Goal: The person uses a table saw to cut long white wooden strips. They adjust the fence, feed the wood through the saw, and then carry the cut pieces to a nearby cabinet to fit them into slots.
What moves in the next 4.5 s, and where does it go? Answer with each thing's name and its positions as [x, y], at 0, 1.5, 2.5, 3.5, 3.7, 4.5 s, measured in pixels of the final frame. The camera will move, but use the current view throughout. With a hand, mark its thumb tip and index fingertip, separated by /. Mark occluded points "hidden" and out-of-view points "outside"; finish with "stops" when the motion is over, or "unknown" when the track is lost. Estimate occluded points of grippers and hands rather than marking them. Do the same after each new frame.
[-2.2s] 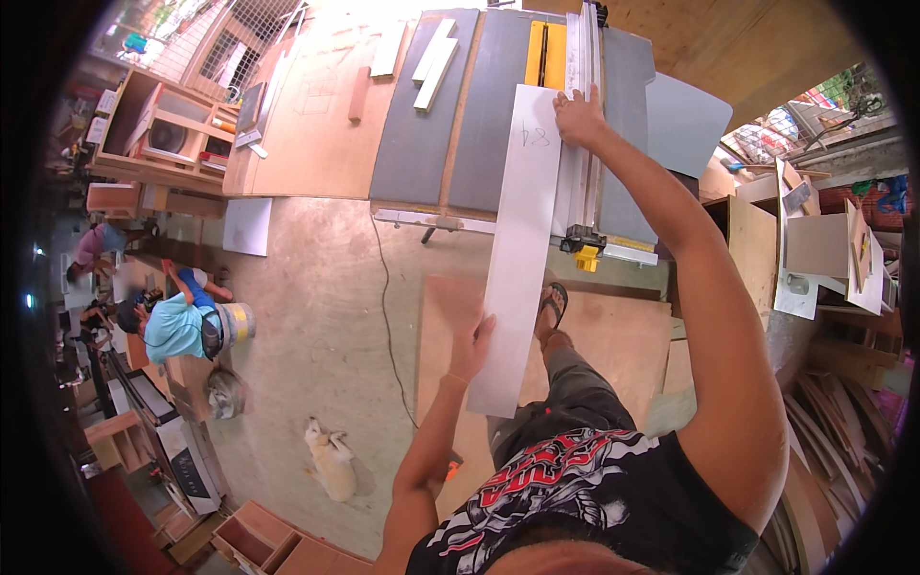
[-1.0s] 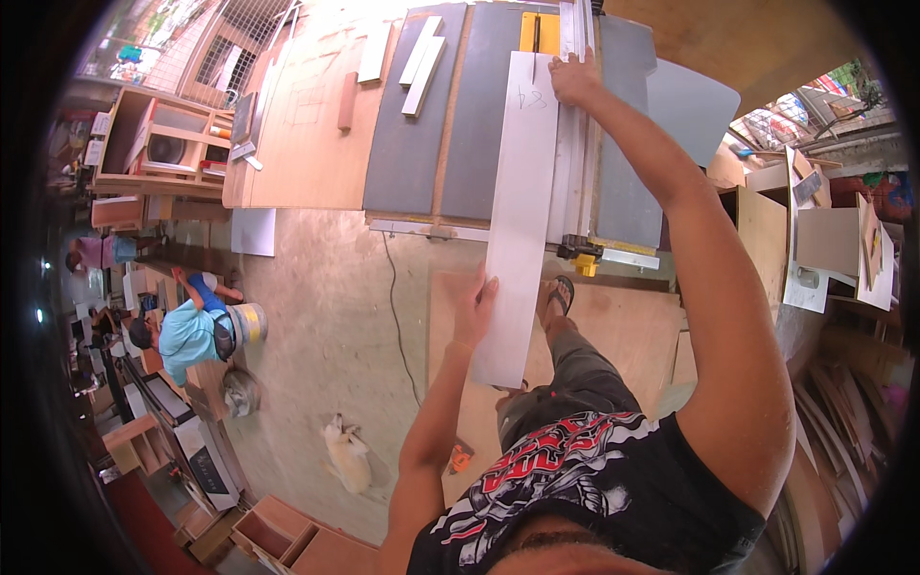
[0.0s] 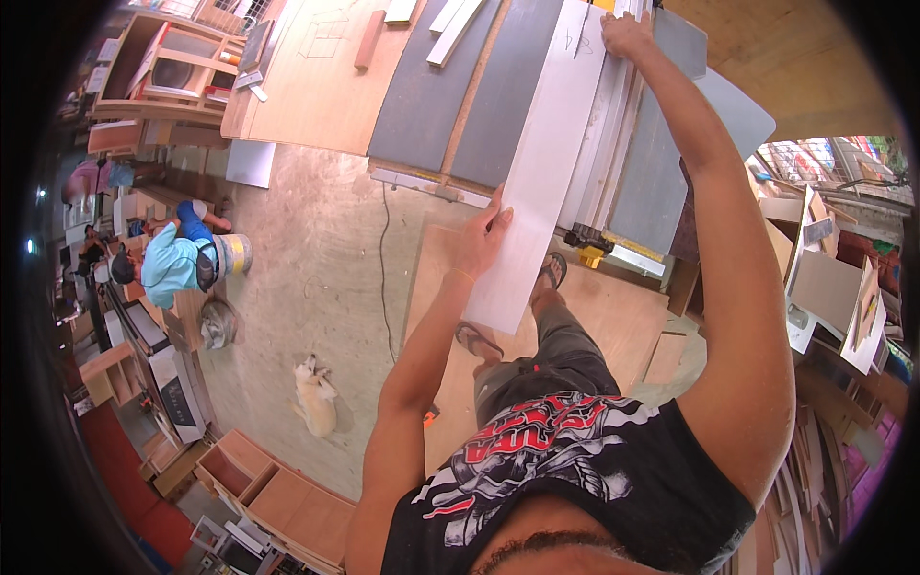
long white wooden board: [545, 158] [548, 145] [556, 116] [554, 98] [560, 95] [568, 93]
left hand: [510, 211]/[501, 184] [465, 304]/[475, 279] [475, 268]/[488, 242] [482, 249]/[491, 225] [483, 247]/[494, 223] [485, 227]/[500, 203]
right hand: [612, 37]/[612, 30] [616, 22]/[611, 10] [620, 3]/outside [618, 6]/outside [618, 15]/[614, 0] [622, 10]/[623, 2]

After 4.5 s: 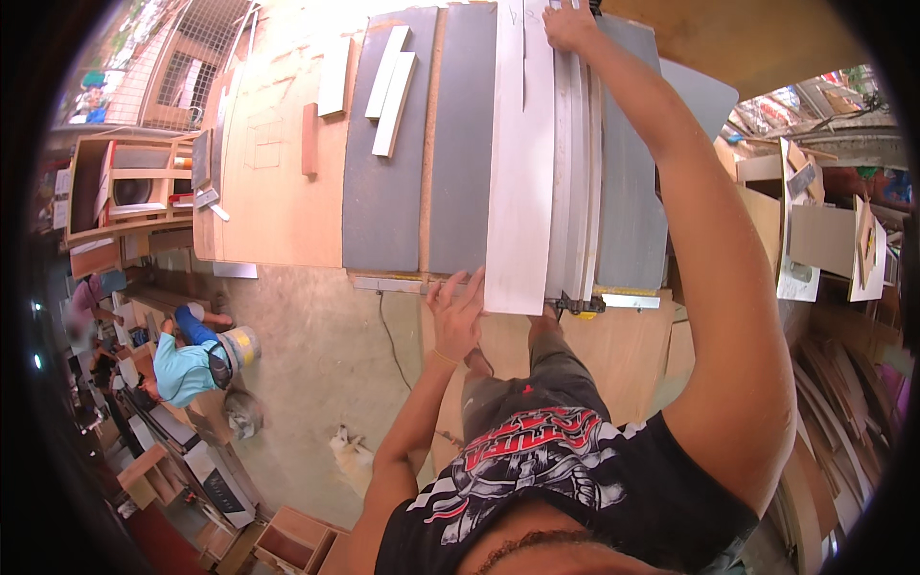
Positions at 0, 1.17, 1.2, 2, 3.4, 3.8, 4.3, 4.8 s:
long white wooden board: [522, 147] [515, 120] [512, 120] [521, 108] [520, 78] [520, 86] [518, 80] [520, 40]
left hand: [475, 309]/[483, 283] [478, 262]/[484, 231] [478, 261]/[483, 230] [482, 257]/[486, 228] [487, 182]/[491, 158] [490, 176]/[497, 150] [485, 151]/[490, 128] [484, 144]/[491, 118]
right hand: [554, 29]/[553, 19] [549, 13]/[546, 5] [550, 18]/[546, 9] [566, 67]/[552, 46] [564, 57]/[551, 39] [566, 65]/[560, 47] [555, 47]/[553, 36] [560, 98]/[551, 75]

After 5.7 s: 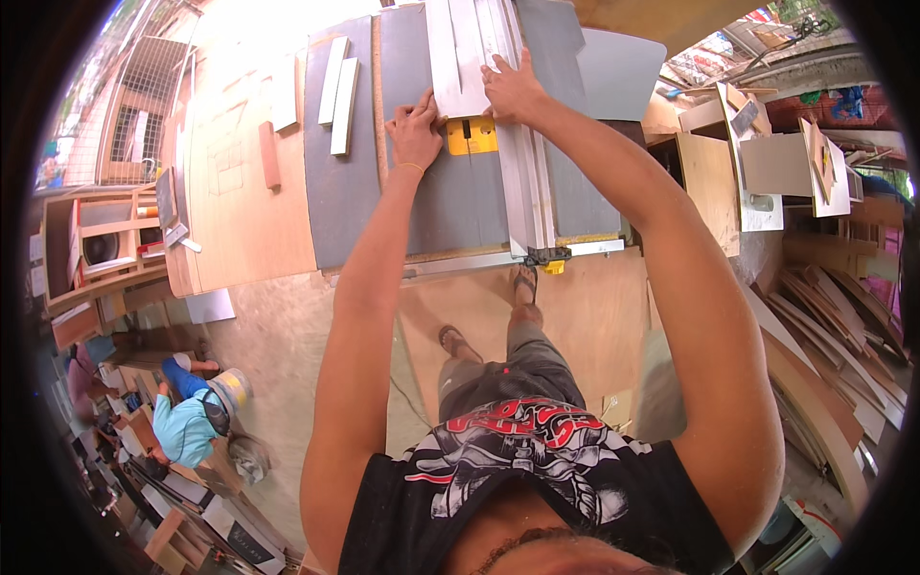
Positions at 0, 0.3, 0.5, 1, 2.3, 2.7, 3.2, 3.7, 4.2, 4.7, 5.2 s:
long white wooden board: [457, 50] [457, 51] [456, 51] [454, 51] [463, 41] [463, 37] [465, 39] [468, 24] [464, 3] stops
narrow white wooden strip: hidden hidden hidden hidden [436, 42] [440, 35] [430, 32] [408, 120] [420, 193] [423, 204] [425, 208]
left hand: [433, 123]/[435, 101] [432, 117]/[435, 94] [431, 112]/[435, 89] [429, 107]/[432, 84] [421, 94]/[423, 71] [427, 90]/[431, 70] [415, 69]/[408, 62] [398, 263]/[395, 251] [425, 355]/[415, 345] [427, 363]/[424, 354] [431, 371]/[428, 364]
right hand: [491, 116]/[491, 81] [490, 109]/[489, 80] [491, 105]/[488, 71] [488, 99]/[486, 69] [485, 84]/[481, 77] [485, 88]/[481, 72] [488, 84]/[481, 77] [488, 81]/[486, 60] [495, 67]/[488, 48] [494, 56]/[484, 45] [490, 43]/[482, 35]

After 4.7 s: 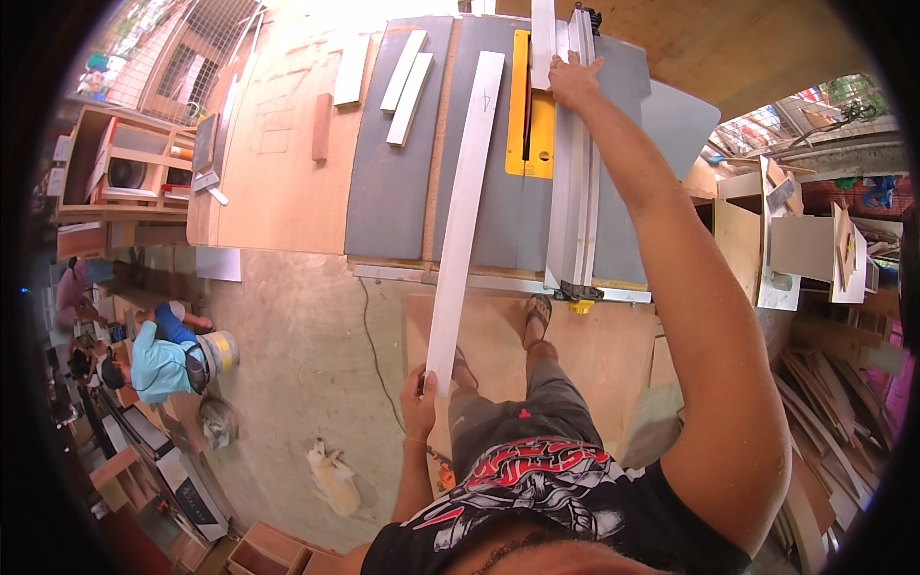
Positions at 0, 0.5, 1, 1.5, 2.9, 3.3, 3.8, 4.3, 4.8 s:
long white wooden board: [543, 37] [542, 33] [541, 29] [540, 23] outside [537, 0] [551, 11] [544, 19] outside
narrow white wooden strip: [463, 216] [463, 221] [465, 220] [468, 232] [479, 402] [488, 401] [442, 363] [462, 414] [458, 472]
left hand: [431, 374]/[429, 365] [432, 383]/[430, 376] [436, 385]/[434, 380] [441, 397]/[438, 393] [502, 500]/[481, 502] [505, 491]/[488, 490] [468, 468]/[444, 468] [510, 508]/[496, 513] [535, 518]/[524, 525]
right hand: [562, 87]/[555, 73] [560, 73]/[554, 63] [560, 65]/[554, 54] [560, 54]/[554, 41] [566, 34]/[560, 22] [561, 17]/[551, 1] [552, 33]/[542, 17] [545, 28]/[553, 17] outside

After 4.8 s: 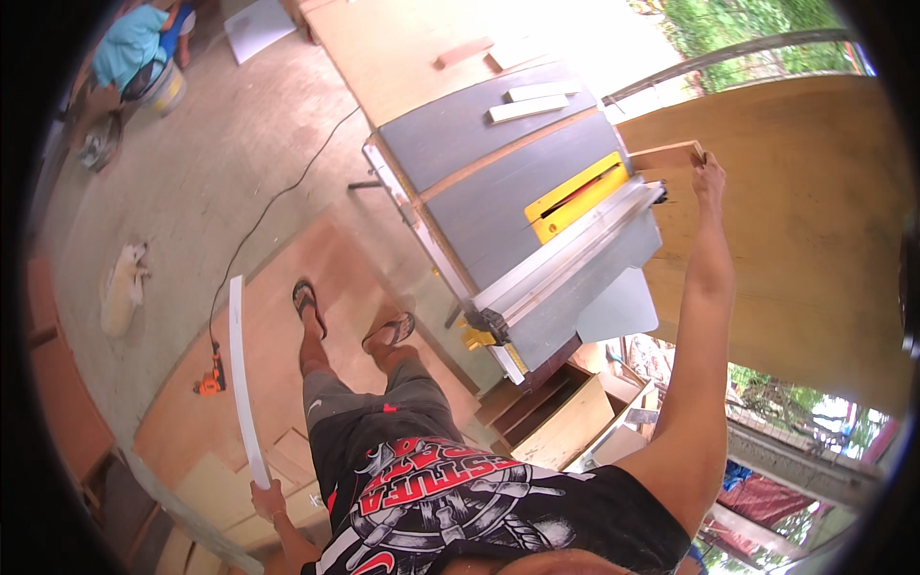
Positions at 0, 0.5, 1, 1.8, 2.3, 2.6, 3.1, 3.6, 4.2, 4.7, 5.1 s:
long white wooden board: [667, 154] [771, 111] [254, 122] [69, 154] hidden hidden hidden hidden hidden hidden hidden
narrow white wooden strip: [240, 381] [208, 331] [146, 370] [90, 347] [52, 311] hidden hidden hidden hidden hidden hidden
left hand: [274, 482]/[259, 480] [244, 410]/[230, 407] [209, 398]/[206, 408] [144, 365]/[152, 382] [90, 318]/[97, 336] [65, 299]/[70, 317] unknown
right hand: [696, 156]/[703, 155] [866, 163]/[871, 144] unknown

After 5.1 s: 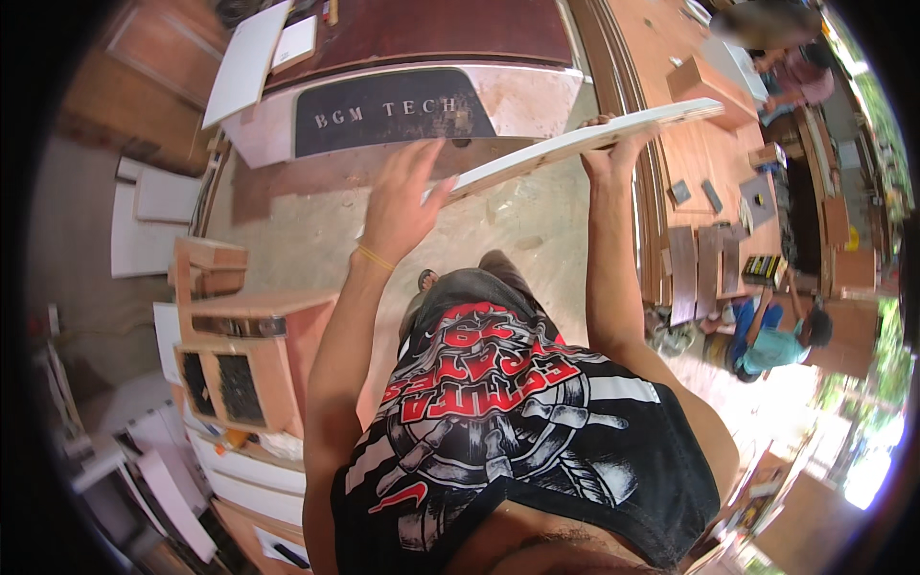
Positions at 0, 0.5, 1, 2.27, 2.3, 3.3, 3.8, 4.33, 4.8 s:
long white wooden board: [553, 148] [549, 93] [545, 71] [542, 21] [543, 22] outside outside outside outside
left hand: [449, 181]/[436, 146] [506, 98]/[492, 93] [326, 118]/[319, 129] outside/[425, 6] outside/[424, 7] outside outside outside outside
right hand: [664, 134]/[611, 119] [627, 90]/[581, 79] [643, 72]/[607, 54] [607, 41]/[594, 31] [606, 39]/[592, 29] outside outside outside outside

